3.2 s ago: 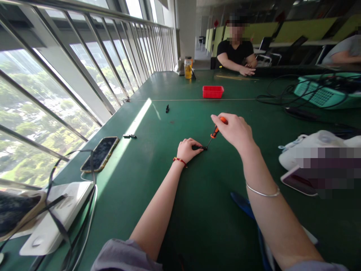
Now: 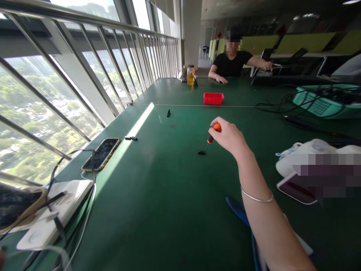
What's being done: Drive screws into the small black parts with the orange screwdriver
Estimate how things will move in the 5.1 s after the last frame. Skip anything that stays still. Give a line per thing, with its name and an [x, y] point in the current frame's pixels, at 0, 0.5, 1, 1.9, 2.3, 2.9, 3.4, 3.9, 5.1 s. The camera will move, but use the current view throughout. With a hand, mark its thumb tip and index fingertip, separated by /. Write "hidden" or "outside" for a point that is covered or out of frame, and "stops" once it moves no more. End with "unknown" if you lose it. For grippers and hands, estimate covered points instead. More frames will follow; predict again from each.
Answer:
right hand: [211, 129]/[212, 130] [213, 128]/[213, 131] [211, 126]/[214, 135] [209, 130]/[212, 130] [207, 130]/[211, 132] [204, 127]/[207, 134] [206, 127]/[208, 133] [204, 128]/[208, 135] [203, 130]/[205, 128]

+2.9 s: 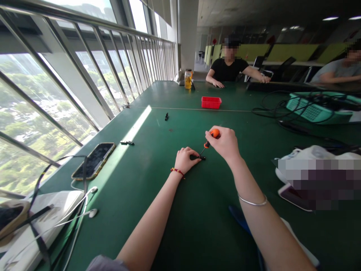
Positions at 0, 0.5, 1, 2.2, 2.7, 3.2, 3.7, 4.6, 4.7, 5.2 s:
right hand: [206, 133]/[209, 139] [208, 133]/[210, 139] [206, 133]/[209, 140] [204, 136]/[206, 133] [202, 141]/[205, 133] [203, 136]/[205, 129] [209, 134]/[207, 130] [203, 136]/[207, 138] stops

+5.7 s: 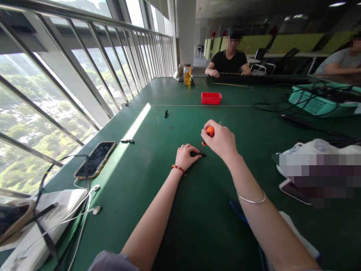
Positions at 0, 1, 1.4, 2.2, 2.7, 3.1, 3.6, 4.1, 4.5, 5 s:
orange and black screwdriver: [208, 136] [207, 135] [224, 122] [213, 153] stops
small black part: [200, 154] [200, 154] [200, 154] [205, 153] [207, 155] [208, 155] [207, 154] [206, 155] stops
left hand: [200, 156]/[198, 154] [200, 156]/[198, 154] [199, 156]/[199, 153] [202, 156]/[203, 154] [204, 157]/[204, 155] [205, 157]/[206, 156] [204, 156]/[208, 155] [203, 157]/[205, 157] stops
right hand: [203, 131]/[206, 132] [199, 136]/[203, 135] [214, 120]/[214, 126] [207, 157]/[207, 154] [207, 158]/[207, 155] [207, 158]/[207, 156] [207, 157]/[208, 155] [208, 158]/[207, 155] stops

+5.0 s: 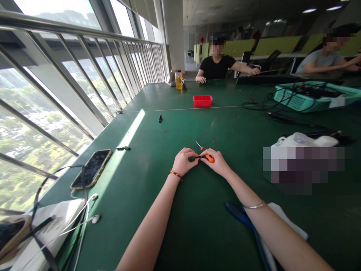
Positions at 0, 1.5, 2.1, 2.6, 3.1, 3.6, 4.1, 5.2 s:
orange and black screwdriver: [207, 156] [215, 143] [216, 143] [216, 145] [215, 143] [217, 147] [216, 149] [228, 140]
right hand: [202, 159]/[200, 158] [211, 142]/[214, 144] [212, 142]/[214, 145] [211, 145]/[217, 138] [211, 144]/[217, 138] [211, 141]/[216, 144] [209, 144]/[213, 143] [219, 139]/[216, 142]

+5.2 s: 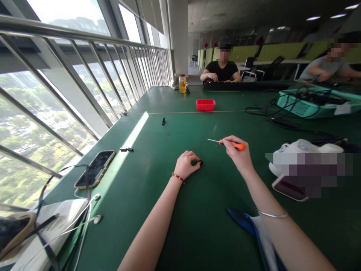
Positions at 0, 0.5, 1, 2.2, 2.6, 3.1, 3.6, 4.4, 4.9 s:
orange and black screwdriver: [231, 145] [209, 157] [211, 158] [222, 151] stops
small black part: [198, 162] [199, 159] [203, 160] [200, 162] [198, 163] [141, 162] [141, 163] [140, 164] [166, 166]
left hand: [199, 163]/[200, 163] [199, 160]/[199, 159] [200, 161]/[202, 155] [200, 169]/[201, 168] [201, 167]/[202, 166] [145, 165]/[143, 166] [140, 163]/[137, 164] [132, 161]/[128, 158] [166, 167]/[164, 166]
right hand: [222, 143]/[219, 147] [204, 161]/[202, 158] [205, 161]/[204, 159] [216, 153]/[215, 151] stops

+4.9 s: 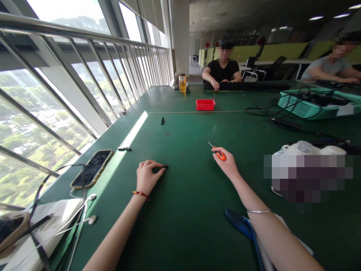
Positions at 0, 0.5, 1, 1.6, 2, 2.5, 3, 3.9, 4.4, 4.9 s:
orange and black screwdriver: [219, 154] [222, 151] [210, 145] [212, 146] [212, 147] [209, 147] [207, 146] [213, 143] stops
small black part: [163, 166] [193, 163] stops
left hand: [163, 167]/[161, 167] [195, 165]/[194, 163] [195, 165]/[195, 163] [195, 165]/[195, 163] [195, 165]/[195, 163] [195, 165]/[195, 163] [195, 165]/[195, 163] [199, 165]/[200, 163] stops
right hand: [214, 155]/[212, 153] [217, 152]/[217, 148] [206, 140]/[212, 146] [207, 143]/[211, 147] [207, 142]/[211, 147] [205, 145]/[210, 148] [203, 148]/[206, 146] [209, 141]/[214, 142] stops

